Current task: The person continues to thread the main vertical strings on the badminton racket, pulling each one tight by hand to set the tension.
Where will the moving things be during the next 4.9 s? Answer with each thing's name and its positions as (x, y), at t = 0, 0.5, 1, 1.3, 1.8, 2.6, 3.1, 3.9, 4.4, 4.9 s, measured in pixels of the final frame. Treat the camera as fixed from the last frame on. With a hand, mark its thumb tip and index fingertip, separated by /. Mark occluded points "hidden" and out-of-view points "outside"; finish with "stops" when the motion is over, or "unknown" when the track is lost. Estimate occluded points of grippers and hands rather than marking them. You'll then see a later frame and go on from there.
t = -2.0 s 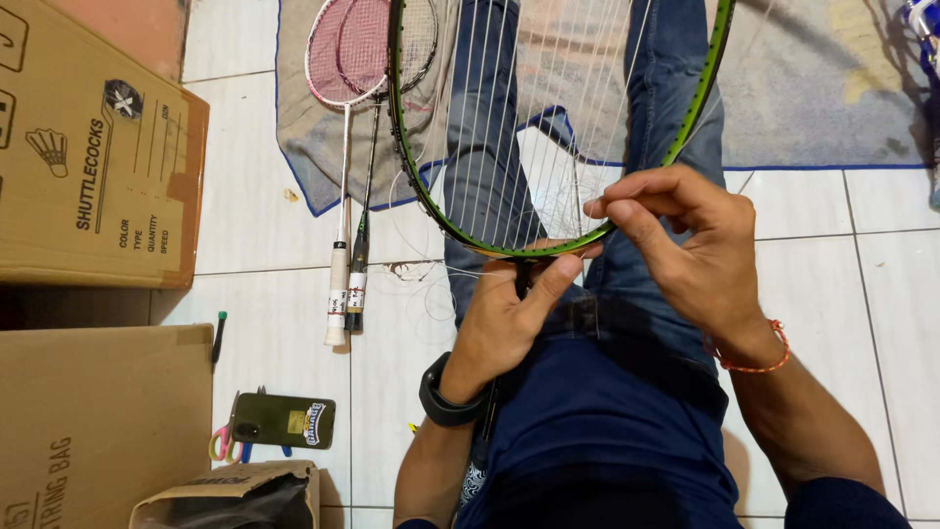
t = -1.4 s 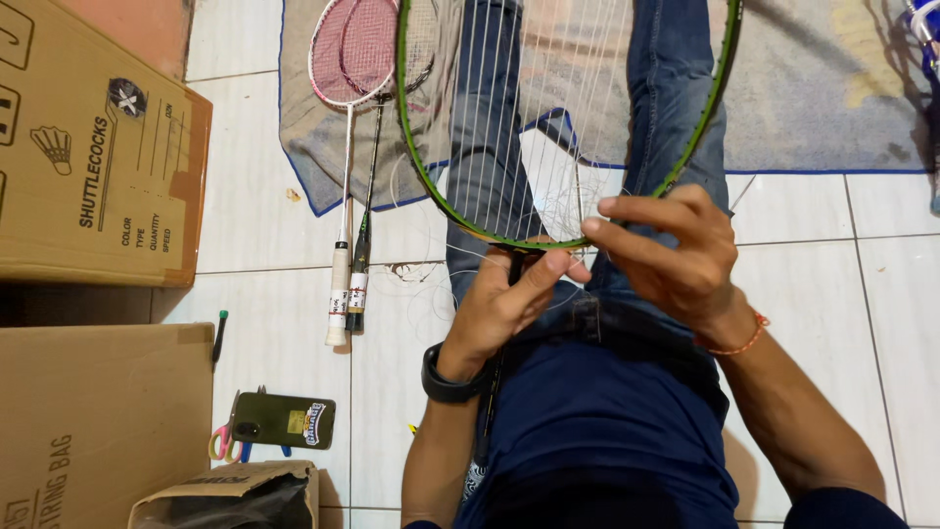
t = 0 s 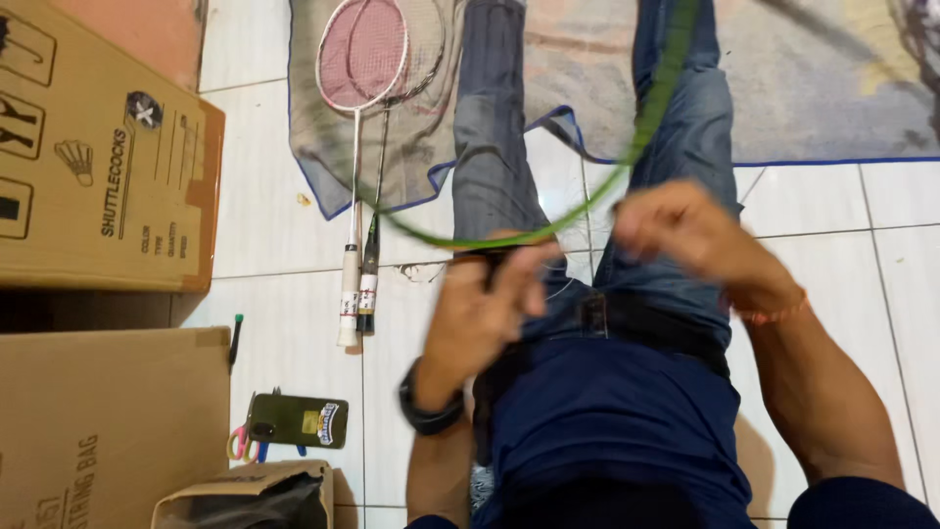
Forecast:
green and black badminton racket: (488, 169) (389, 178) (370, 170) (521, 175) (521, 174) (332, 166) (337, 164) (536, 185) (524, 179) (533, 177)
white racket string: (602, 217) (624, 187) (634, 164) (626, 205) (601, 261) (628, 161) (630, 191) (616, 250) (615, 228) (587, 279)
left hand: (534, 248)/(561, 254) (458, 247)/(494, 241) (442, 236)/(483, 232) (562, 251)/(584, 257) (563, 247)/(583, 251) (420, 231)/(454, 231) (406, 224)/(441, 231) (562, 264)/(582, 283) (549, 259)/(572, 266) (565, 255)/(584, 266)
right hand: (621, 227)/(637, 259) (678, 173)/(675, 194) (691, 149)/(699, 183) (615, 230)/(596, 228) (644, 210)/(641, 242) (725, 160)/(725, 186) (727, 184)/(724, 217) (631, 247)/(655, 282) (616, 240)/(619, 264) (607, 245)/(632, 283)

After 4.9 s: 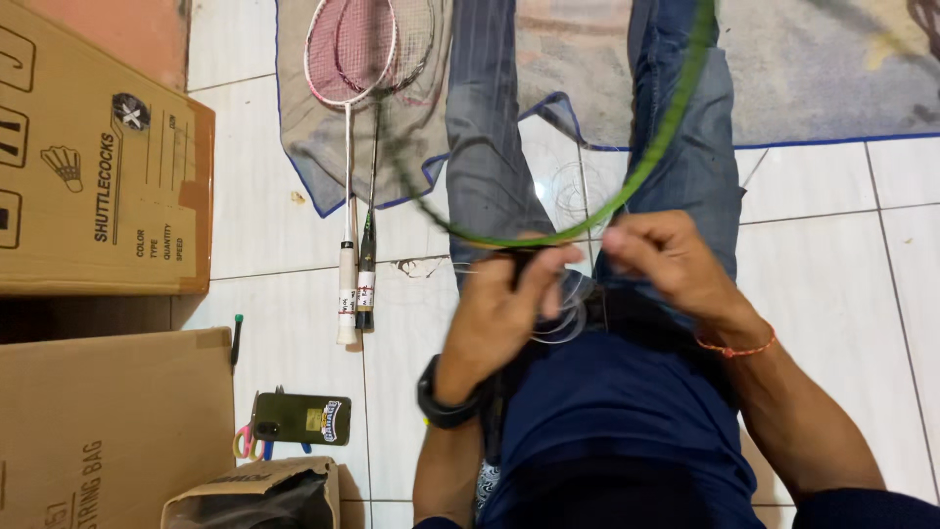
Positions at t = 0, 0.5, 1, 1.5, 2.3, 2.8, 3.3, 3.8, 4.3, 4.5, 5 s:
green and black badminton racket: (526, 170) (533, 165) (534, 169) (495, 155) (546, 153) (510, 178) (506, 182) (516, 185) (516, 197) (527, 214) (539, 231)
white racket string: (585, 272) (606, 226) (592, 242) (656, 157) (579, 272) (610, 244) (598, 252) (589, 262) (580, 252) (619, 199) (663, 131)
left hand: (560, 250)/(580, 261) (566, 247)/(585, 248) (567, 249)/(585, 260) (536, 229)/(561, 230) (589, 233)/(608, 224) (550, 263)/(572, 258) (551, 268)/(569, 256) (558, 269)/(572, 258) (559, 291)/(574, 279) (557, 321)/(578, 321) (571, 342)/(589, 340)
right hand: (605, 238)/(631, 275) (615, 233)/(591, 194) (609, 224)/(612, 264) (696, 165)/(676, 150) (555, 310)/(569, 335) (617, 254)/(610, 259) (608, 248)/(599, 259) (600, 248)/(593, 255) (582, 259)/(571, 251) (632, 191)/(626, 189) (683, 116)/(686, 134)

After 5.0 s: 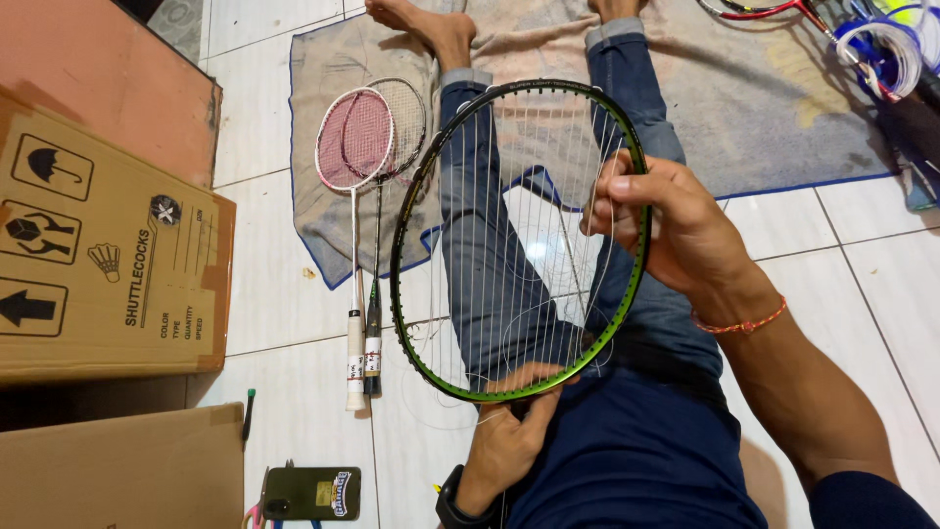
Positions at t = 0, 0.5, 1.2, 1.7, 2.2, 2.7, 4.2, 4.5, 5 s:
green and black badminton racket: (517, 287) (527, 290) (506, 285) (508, 284) (508, 279) (509, 279) (500, 253) (510, 277) (514, 280)
white racket string: (599, 198) (626, 152) (636, 112) (628, 113) (634, 116) (636, 122) (580, 259) (574, 268) (576, 271)
left hand: (556, 384)/(572, 381) (563, 383)/(579, 380) (545, 380)/(559, 376) (544, 380)/(560, 375) (545, 379)/(558, 372) (545, 377)/(558, 372) (539, 315)/(569, 301) (540, 333)/(576, 322) (542, 335)/(579, 326)
right hand: (612, 186)/(618, 199) (665, 132)/(657, 126) (649, 114)/(671, 81) (625, 129)/(637, 113) (648, 116)/(661, 102) (651, 118)/(668, 102) (592, 260)/(585, 257) (578, 264)/(578, 264) (580, 270)/(582, 266)

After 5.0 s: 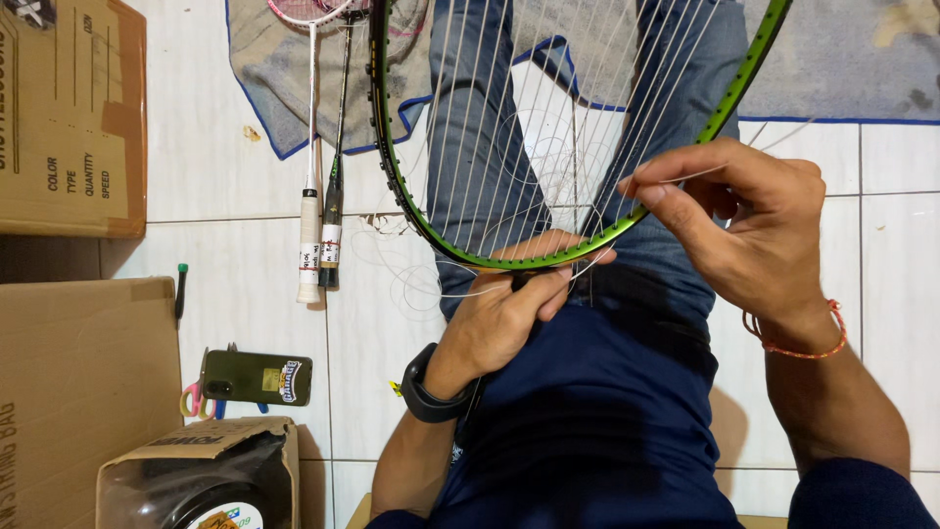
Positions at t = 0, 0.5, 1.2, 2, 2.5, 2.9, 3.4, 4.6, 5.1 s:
green and black badminton racket: (543, 184) (548, 175) (555, 179) (416, 145) (349, 126) (490, 131) (345, 129) (235, 101) (377, 110)
white racket string: (632, 184) (636, 180) (637, 208) (569, 216) (566, 207) (581, 211) (549, 213) (637, 140) (620, 130)
left hand: (569, 261)/(616, 256) (573, 261)/(616, 256) (579, 263)/(620, 258) (499, 252)/(541, 209) (460, 234)/(487, 209) (523, 242)/(555, 240) (460, 245)/(484, 248) (387, 209)/(421, 191) (441, 195)/(468, 184)
right hand: (637, 183)/(643, 178) (645, 183)/(646, 175) (643, 207)/(638, 202) (686, 174)/(670, 156) (691, 135)/(696, 183) (668, 158)/(648, 181) (701, 143)/(691, 167) (769, 123)/(770, 122) (732, 102)/(742, 137)

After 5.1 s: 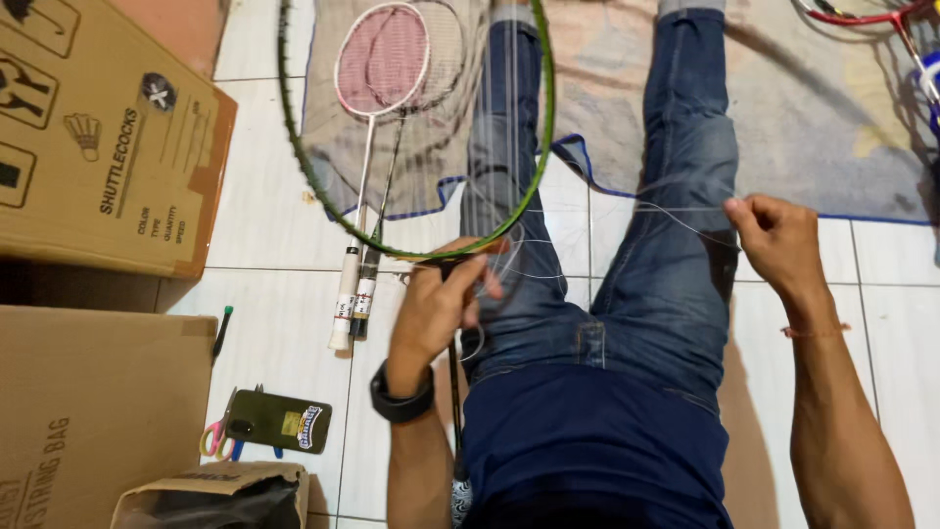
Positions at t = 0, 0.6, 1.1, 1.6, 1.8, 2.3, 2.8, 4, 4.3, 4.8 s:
green and black badminton racket: (433, 184) (510, 187) (527, 194) (499, 177) (482, 174) (526, 182) (536, 188) (554, 183) (508, 178) (467, 192)
white racket string: (632, 210) (571, 268) (578, 284) (573, 333) (563, 346) (576, 286) (575, 287) (609, 291) (601, 266) (593, 276)
left hand: (479, 252)/(501, 246) (545, 275)/(565, 292) (559, 278)/(569, 312) (541, 250)/(577, 211) (523, 250)/(554, 210) (566, 286)/(578, 272) (569, 282)/(569, 298) (581, 265)/(610, 249) (527, 270)/(566, 246) (521, 277)/(553, 272)
right hand: (728, 192)/(739, 222) (586, 247)/(590, 290) (621, 255)/(580, 276) (573, 394)/(590, 407) (575, 428)/(607, 433) (595, 274)/(581, 268) (595, 265)/(592, 272) (662, 240)/(653, 246) (675, 242)/(709, 280) (652, 233)/(668, 263)

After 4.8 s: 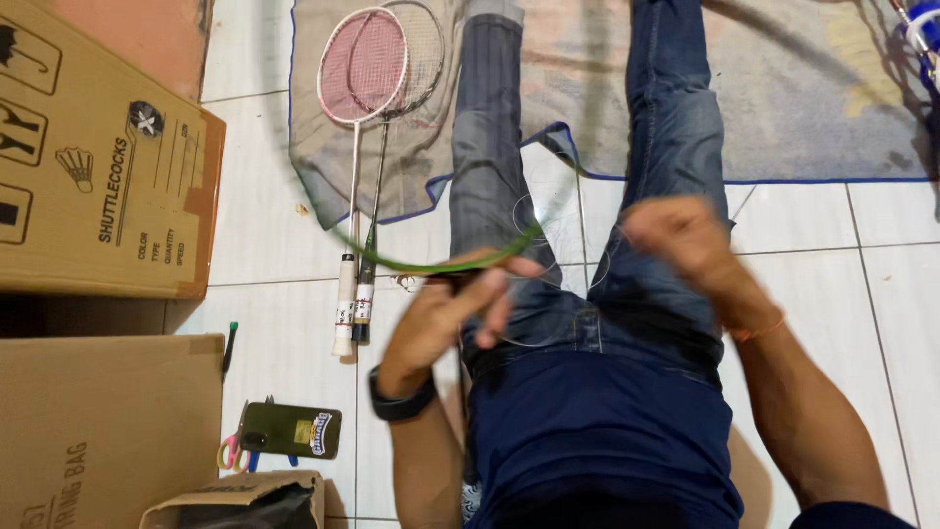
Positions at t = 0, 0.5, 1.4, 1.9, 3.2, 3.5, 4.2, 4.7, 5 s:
green and black badminton racket: (441, 194) (480, 189) (445, 181) (421, 180) (473, 181) (459, 177) (494, 182) (510, 177) (499, 175)
white racket string: (580, 264) (561, 291) (570, 301) (628, 270) (633, 197) (620, 215) (570, 239) (566, 296) (560, 309)
left hand: (500, 272)/(534, 265) (522, 259)/(551, 258) (487, 249)/(502, 270) (466, 240)/(482, 252) (507, 252)/(522, 236) (496, 251)/(494, 258) (534, 265)/(544, 233) (542, 256)/(561, 234) (541, 254)/(560, 244)
right hand: (633, 217)/(653, 245) (589, 229)/(583, 241) (631, 299)/(625, 322) (870, 204)/(860, 200) (714, 160)/(736, 197) (720, 167)/(746, 206) (560, 249)/(555, 274) (520, 404)/(553, 408) (526, 414)/(543, 414)

